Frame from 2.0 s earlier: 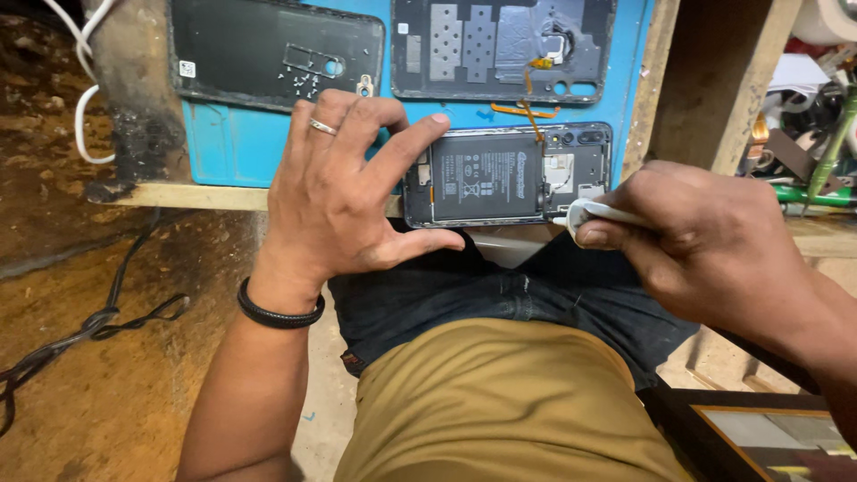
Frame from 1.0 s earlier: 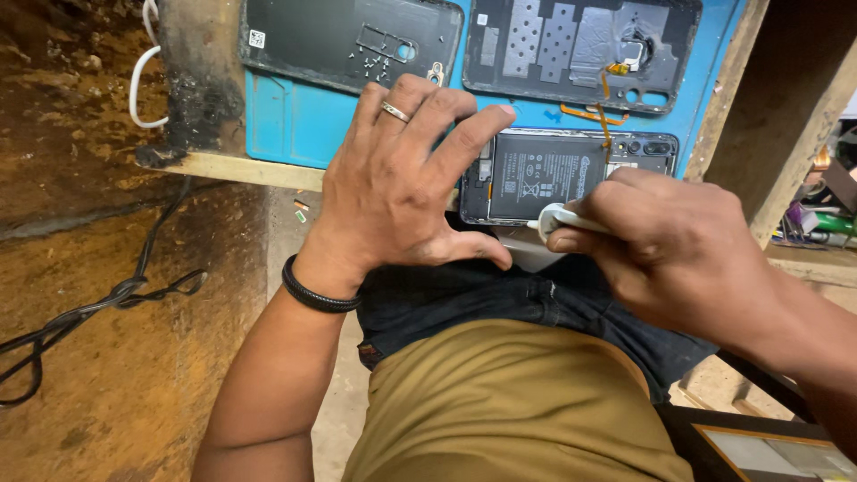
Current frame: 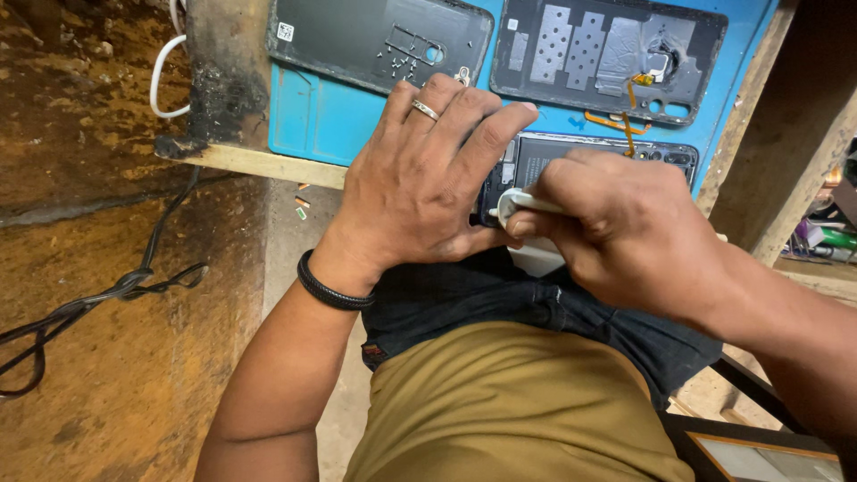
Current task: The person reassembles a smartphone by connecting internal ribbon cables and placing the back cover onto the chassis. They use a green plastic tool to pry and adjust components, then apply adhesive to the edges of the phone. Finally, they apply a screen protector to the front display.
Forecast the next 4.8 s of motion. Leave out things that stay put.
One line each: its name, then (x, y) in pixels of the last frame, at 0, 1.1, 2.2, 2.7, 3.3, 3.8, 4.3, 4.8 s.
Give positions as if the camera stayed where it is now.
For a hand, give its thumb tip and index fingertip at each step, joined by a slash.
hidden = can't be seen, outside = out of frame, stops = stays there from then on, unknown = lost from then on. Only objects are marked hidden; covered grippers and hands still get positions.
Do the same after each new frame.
smartphone: (538, 163) (536, 201) (575, 187) (588, 186) (595, 185) stops
white glue tube: (533, 204) (547, 135) (598, 113) (643, 115) (692, 116) (760, 123) (697, 109) (734, 110)
left hand: (521, 234)/(526, 105) (536, 261)/(497, 95) (528, 263)/(506, 119) (528, 259)/(514, 112) stops
right hand: (519, 222)/(560, 218) (525, 154)/(572, 146) (565, 132)/(595, 112) (601, 132)/(654, 120) (647, 135)/(692, 121) (704, 141)/(728, 124) (647, 129)/(686, 109) (675, 131)/(715, 110)

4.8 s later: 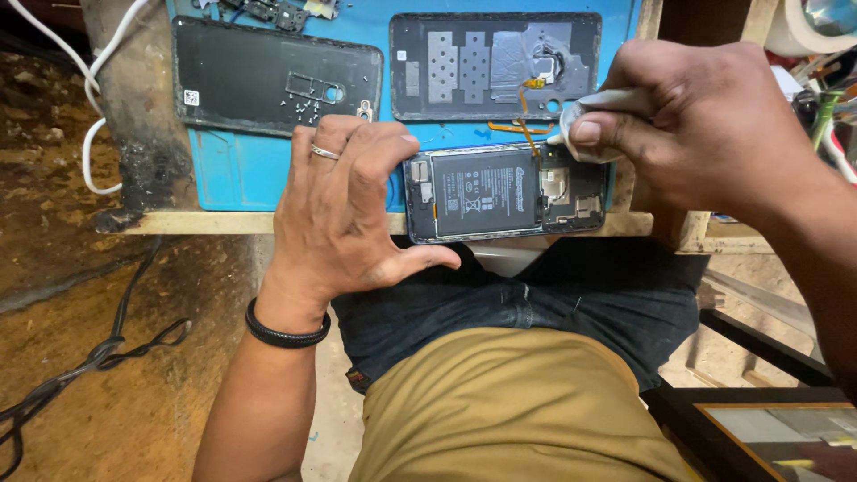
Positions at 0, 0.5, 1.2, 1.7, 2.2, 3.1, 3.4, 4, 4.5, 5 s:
smartphone: (506, 191) (507, 187) (535, 203) stops
blue phone back cover: (495, 67) (495, 67) (495, 67) (498, 62) (534, 72) (542, 91) (542, 85) (565, 80) (581, 61) (544, 60)
white glue tube: (609, 104) (641, 98) (843, 150) (780, 166) (804, 168) stops
left hand: (464, 267)/(404, 144) (465, 259)/(404, 143) (450, 184)/(408, 108) (461, 110)/(451, 5) (472, 75)/(456, 51) (500, 73)/(496, 64) (530, 83)/(510, 58) (528, 97)/(501, 74) (539, 66)/(503, 55) (536, 115)/(436, 13)
right hand: (574, 129)/(607, 104) (607, 124)/(628, 91) (835, 158)/(812, 143) (816, 168)/(826, 142) (627, 61)/(658, 10) (616, 69)/(634, 30) (556, 92)/(621, 53) (702, 18)/outside (640, 80)/outside (625, 109)/outside

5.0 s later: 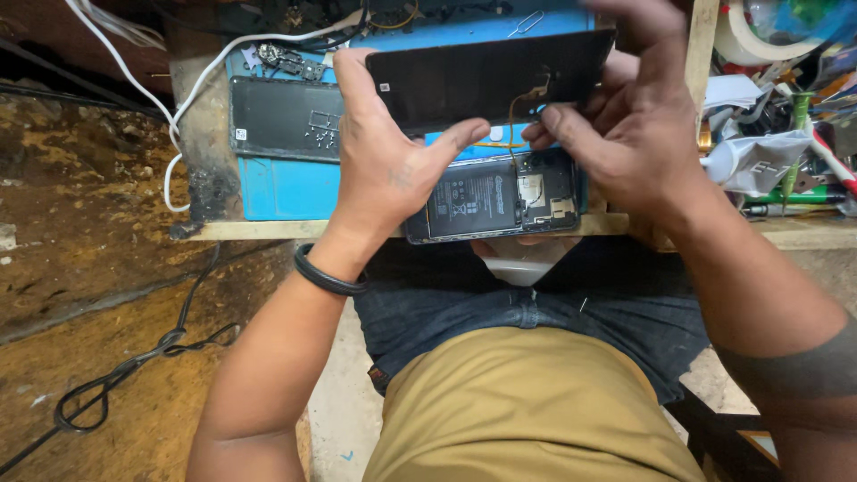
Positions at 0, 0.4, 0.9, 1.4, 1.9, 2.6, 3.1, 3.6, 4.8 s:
smartphone: (493, 197) (493, 197) (493, 197) (493, 197) (493, 197) (486, 189) (485, 187) (486, 189) (517, 219)
blue phone back cover: (489, 83) (483, 88) (496, 99) (494, 94) (497, 140) (486, 184) (484, 182) (485, 183) (518, 215)
left hand: (483, 124)/(391, 56) (495, 121)/(367, 34) (407, 75)/(412, 77) (406, 97)/(411, 89) (428, 191)/(422, 133) (437, 248)/(430, 172) (439, 250)/(432, 170) (441, 250)/(443, 184) (504, 283)/(488, 203)
right hand: (554, 113)/(587, 22) (545, 116)/(573, 32) (590, 70)/(584, 56) (608, 78)/(587, 65) (578, 157)/(575, 101) (557, 226)/(568, 110) (558, 227)/(561, 116) (558, 229)/(545, 174) (531, 239)/(513, 252)

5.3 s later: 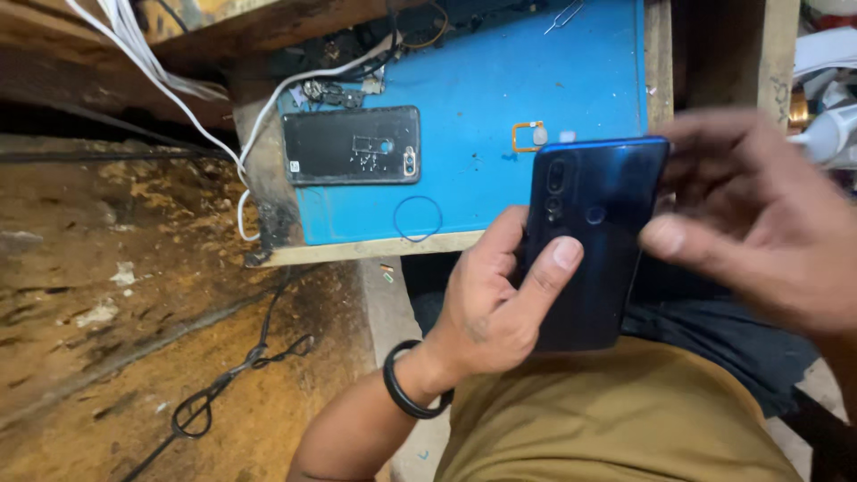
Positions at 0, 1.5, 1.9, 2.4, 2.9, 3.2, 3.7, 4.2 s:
smartphone: (589, 244) (593, 232) (550, 203) (526, 212) (538, 168) (534, 166) (534, 167) (526, 204)
blue phone back cover: (589, 244) (590, 233) (547, 203) (522, 211) (537, 165) (535, 164) (531, 165) (523, 202)
left hand: (571, 248)/(580, 228) (558, 225)/(579, 212) (536, 201)/(545, 159) (533, 201)/(522, 177) (514, 178)/(519, 147) (521, 176)/(523, 151) (511, 180)/(514, 138) (534, 183)/(518, 150)
right hand: (654, 234)/(651, 160) (639, 187)/(637, 90) (604, 246)/(605, 165) (580, 289)/(572, 232) (607, 238)/(575, 187) (581, 262)/(575, 178) (604, 244)/(588, 197) (578, 267)/(580, 237)

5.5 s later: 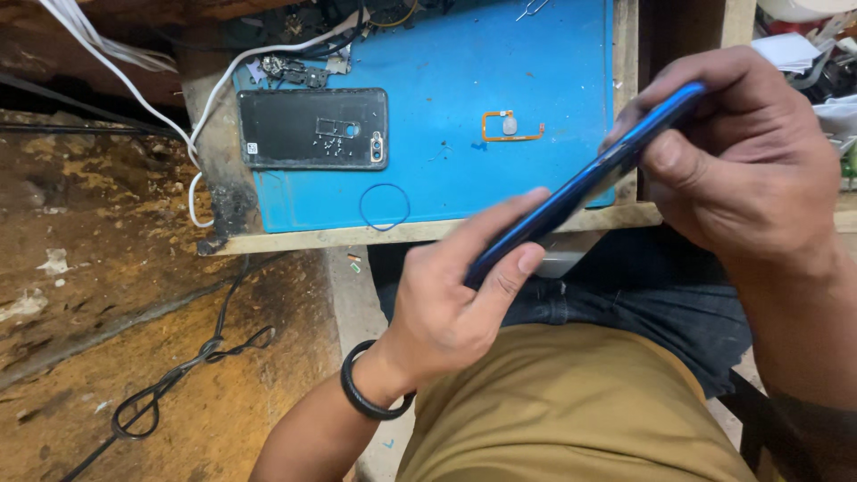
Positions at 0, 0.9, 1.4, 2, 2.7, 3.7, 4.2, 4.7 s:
smartphone: (587, 185) (572, 213) (562, 270) (532, 177) (463, 186) (470, 186) stops
left hand: (532, 251)/(531, 193) (521, 272)/(527, 215) (528, 285)/(543, 229) (527, 193)/(522, 151) (435, 194)/(440, 174) (453, 217)/(458, 229) (452, 216)/(458, 230) (448, 221)/(459, 237)
right hand: (663, 139)/(667, 91) (612, 197)/(651, 152) (628, 270)/(646, 233) (595, 197)/(589, 132) outside outside unknown

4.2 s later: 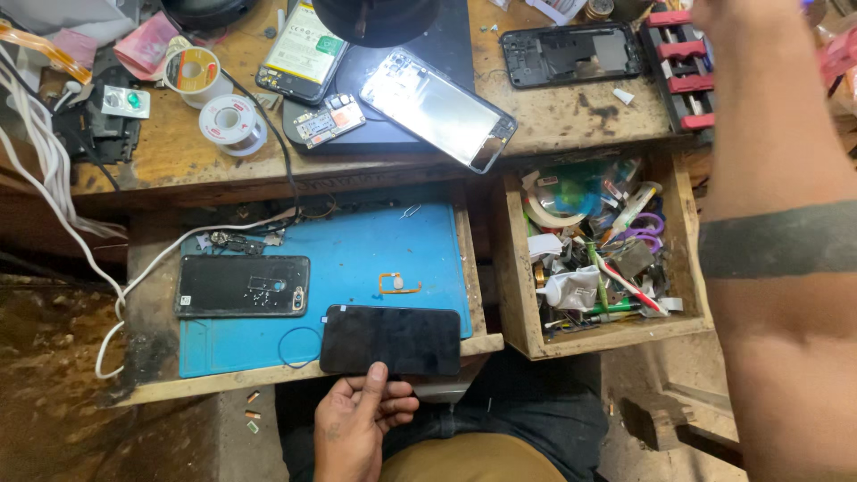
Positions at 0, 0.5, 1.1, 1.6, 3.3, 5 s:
smartphone: (391, 340) (392, 344) (422, 340) (422, 340) (422, 340) hidden
green and white screen protector box: (641, 57) (727, 127) (675, 312) (675, 269) hidden hidden
left hand: (377, 366)/(382, 379) (373, 371)/(383, 385) (649, 391)/(610, 322) (656, 297)/(604, 295) (770, 114)/(725, 100) (574, 216)/(558, 195)

